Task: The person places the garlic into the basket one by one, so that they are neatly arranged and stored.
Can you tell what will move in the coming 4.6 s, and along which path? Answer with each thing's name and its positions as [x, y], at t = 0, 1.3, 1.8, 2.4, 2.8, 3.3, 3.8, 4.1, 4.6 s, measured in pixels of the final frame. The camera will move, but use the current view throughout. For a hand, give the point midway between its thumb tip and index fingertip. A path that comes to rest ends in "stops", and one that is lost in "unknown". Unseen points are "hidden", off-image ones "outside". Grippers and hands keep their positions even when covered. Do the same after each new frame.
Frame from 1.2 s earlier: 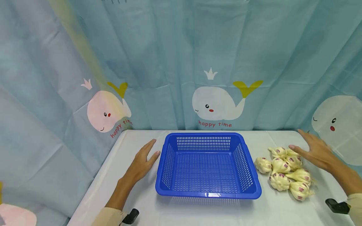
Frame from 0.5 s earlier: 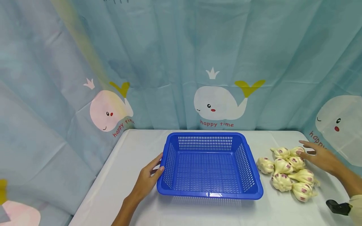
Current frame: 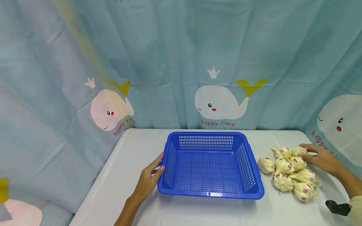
white garlic bulb with purple streaks: [299, 152] [294, 141] [276, 133] [259, 128] [252, 126] [239, 124] [227, 123] [223, 123] [216, 128]
right hand: [300, 151] [294, 141] [277, 134] [261, 128] [253, 126] [240, 124] [227, 123] [222, 123] [215, 128]

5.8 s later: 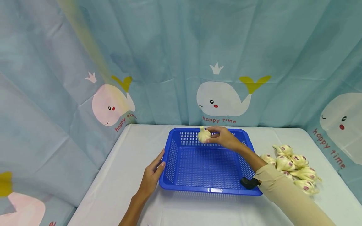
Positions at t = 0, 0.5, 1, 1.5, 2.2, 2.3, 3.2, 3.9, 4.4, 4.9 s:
white garlic bulb with purple streaks: [204, 136] [199, 140] [195, 143] [192, 146] [188, 148] stops
right hand: [202, 136] [197, 140] [193, 144] [190, 147] [185, 150] [185, 150] [184, 149] [189, 144] [197, 139] [210, 136]

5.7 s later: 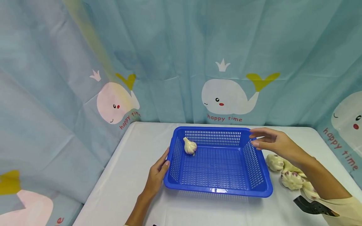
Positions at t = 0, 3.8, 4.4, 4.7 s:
white garlic bulb with purple streaks: hidden [321, 174] [318, 165] [312, 162]
right hand: [251, 138] [320, 168] [318, 160] [311, 160]

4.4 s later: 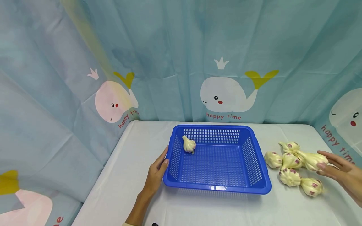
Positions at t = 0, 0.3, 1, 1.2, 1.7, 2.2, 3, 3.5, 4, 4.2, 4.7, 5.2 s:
white garlic bulb with purple streaks: [316, 162] [311, 160] [293, 150] [289, 148] [278, 141] [266, 133] [256, 124] [247, 122] [240, 120] [237, 120] [230, 123] [224, 124]
right hand: [316, 157] [309, 157] [294, 150] [290, 148] [281, 141] [268, 134] [258, 125] [248, 122] [240, 120] [238, 120] [231, 123] [224, 124]

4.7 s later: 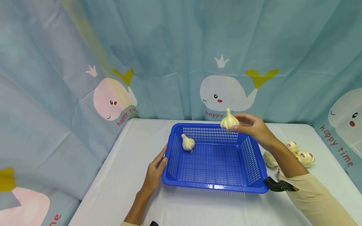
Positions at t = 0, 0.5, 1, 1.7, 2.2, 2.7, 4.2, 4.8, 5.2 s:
white garlic bulb with purple streaks: [229, 122] [223, 123] [217, 127] [211, 133] [208, 137] [205, 141] [202, 143] stops
right hand: [230, 122] [224, 123] [216, 127] [209, 133] [206, 138] [203, 142] [204, 142] [212, 135] [221, 130]

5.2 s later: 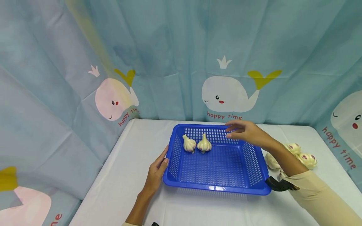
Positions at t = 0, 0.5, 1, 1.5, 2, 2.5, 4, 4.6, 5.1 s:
white garlic bulb with purple streaks: [312, 188] [312, 188] [312, 188] [312, 188] [312, 188] [312, 188] [317, 185] [318, 185] [317, 181]
right hand: [223, 131] [243, 137] [261, 146] [281, 157] [299, 165] [309, 167] [319, 181] [318, 185] [314, 181]

